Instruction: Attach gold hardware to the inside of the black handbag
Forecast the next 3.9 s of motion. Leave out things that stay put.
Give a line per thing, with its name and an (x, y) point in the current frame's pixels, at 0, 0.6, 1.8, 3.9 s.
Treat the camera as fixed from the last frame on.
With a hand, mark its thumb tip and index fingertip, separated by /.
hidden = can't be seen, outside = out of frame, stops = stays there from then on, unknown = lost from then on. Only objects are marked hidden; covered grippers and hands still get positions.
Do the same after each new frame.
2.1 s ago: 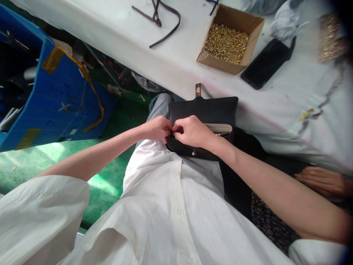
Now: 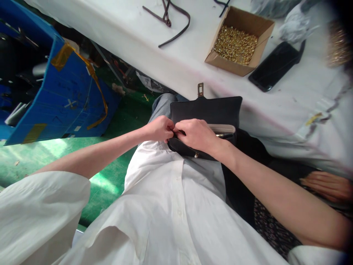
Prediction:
left hand: (169, 135)/(173, 137) (170, 136)/(174, 139) (172, 139)/(175, 141) (180, 139)/(180, 136)
right hand: (178, 132)/(177, 134) (180, 133)/(177, 133) (179, 136)/(179, 138) outside

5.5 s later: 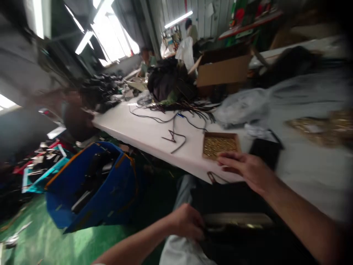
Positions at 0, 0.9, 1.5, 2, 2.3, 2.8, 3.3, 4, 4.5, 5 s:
black leather handbag: (234, 219) (237, 227) (233, 229) (231, 229) (227, 228) (229, 230) (227, 230) (227, 228) (225, 227) (224, 229)
left hand: (209, 248)/(207, 238) (202, 241)/(208, 241) (201, 238)/(205, 239) (198, 241)/(202, 243) (194, 236)/(200, 241) (196, 234)/(200, 239) (195, 235)/(202, 238) (196, 232)/(202, 238) (196, 232)/(201, 239) (197, 234)/(197, 239)
right hand: (212, 152)/(212, 152) (202, 214)/(202, 210) (208, 227)/(208, 233) (204, 238)/(206, 246) (202, 235)/(206, 240) (207, 236)/(205, 239) (204, 233)/(202, 237) (206, 235)/(203, 236) (204, 234)/(203, 237) (205, 233)/(205, 238)

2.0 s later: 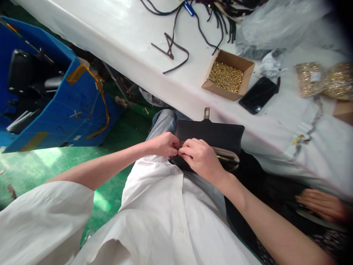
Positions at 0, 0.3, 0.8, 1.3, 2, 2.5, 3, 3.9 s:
black leather handbag: (208, 146) (203, 146) stops
right hand: (181, 152)/(181, 156) (179, 150)/(180, 153) (183, 151)/(179, 152) (180, 149)/(177, 151) (181, 150)/(178, 151) (180, 149)/(178, 151) (181, 149)/(181, 152) (178, 150)/(177, 148)

